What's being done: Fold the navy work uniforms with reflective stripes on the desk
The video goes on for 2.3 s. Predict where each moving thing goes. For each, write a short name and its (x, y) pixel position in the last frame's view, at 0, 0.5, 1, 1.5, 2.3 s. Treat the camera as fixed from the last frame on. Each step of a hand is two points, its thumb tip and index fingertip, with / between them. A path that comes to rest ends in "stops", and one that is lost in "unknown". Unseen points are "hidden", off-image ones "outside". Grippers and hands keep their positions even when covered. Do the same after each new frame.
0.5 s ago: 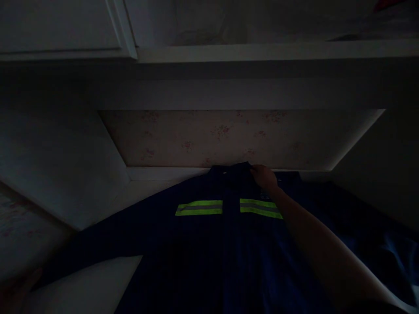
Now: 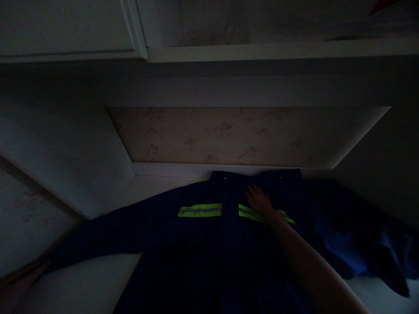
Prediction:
navy work jacket with split reflective stripes: (219, 249) (225, 257) (232, 270) (237, 261) (245, 274)
right hand: (246, 191)/(246, 186) (267, 250)/(253, 238) (241, 263)/(243, 246) (327, 283)/(317, 267) (368, 242)/(353, 229)

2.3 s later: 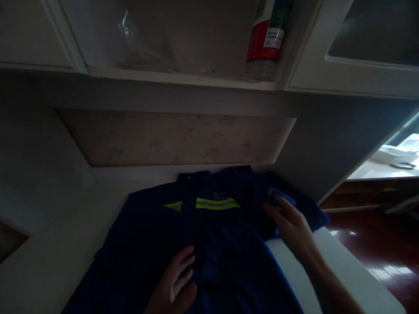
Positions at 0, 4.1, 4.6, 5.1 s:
navy work jacket with split reflective stripes: (190, 249) (206, 238) (240, 213) (256, 208)
left hand: (186, 283)/(188, 250) (147, 216)/(139, 202) (190, 196)/(185, 195) (153, 241)/(153, 241)
right hand: (264, 206)/(263, 201) (281, 191)/(278, 187) (286, 185)/(290, 178) (241, 259)/(238, 249)

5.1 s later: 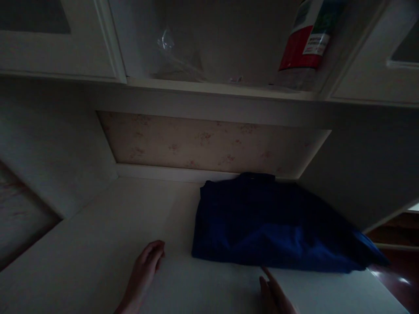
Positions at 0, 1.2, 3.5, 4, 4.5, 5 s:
navy work jacket with split reflective stripes: (275, 227) (275, 227) (138, 216) (133, 250) (126, 266) (126, 259)
left hand: (163, 245)/(163, 245) (165, 250)/(168, 254) unknown
right hand: (254, 285)/(250, 271) (245, 283)/(241, 274) (206, 187)/(209, 186) (219, 245)/(224, 263) outside/(139, 300) (146, 255)/(153, 252)

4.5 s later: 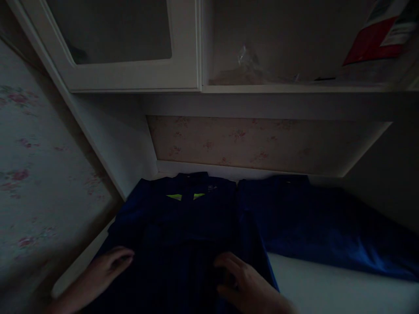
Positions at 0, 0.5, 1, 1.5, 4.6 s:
navy work jacket with split reflective stripes: (180, 244) (177, 240) (185, 235) (184, 232) hidden
navy work jacket with split reflective stripes: (314, 227) (314, 227) (314, 227) (314, 227) (181, 247)
left hand: (133, 257)/(134, 254) (169, 243)/(171, 239) (173, 232)/(174, 231) (161, 241)/(162, 224) (138, 253)/(141, 245)
right hand: (223, 286)/(210, 267) (203, 236)/(206, 234) (292, 234)/(289, 226) (308, 215)/(303, 215) (238, 247)/(230, 238)

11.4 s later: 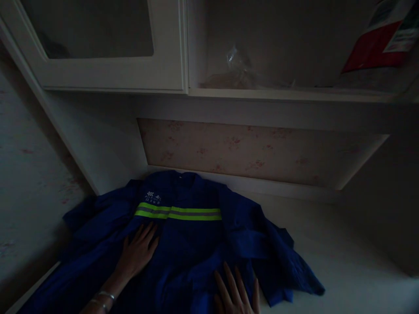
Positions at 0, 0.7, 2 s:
left hand: (155, 240)/(157, 227) (187, 271)/(192, 267) (187, 270)/(192, 267)

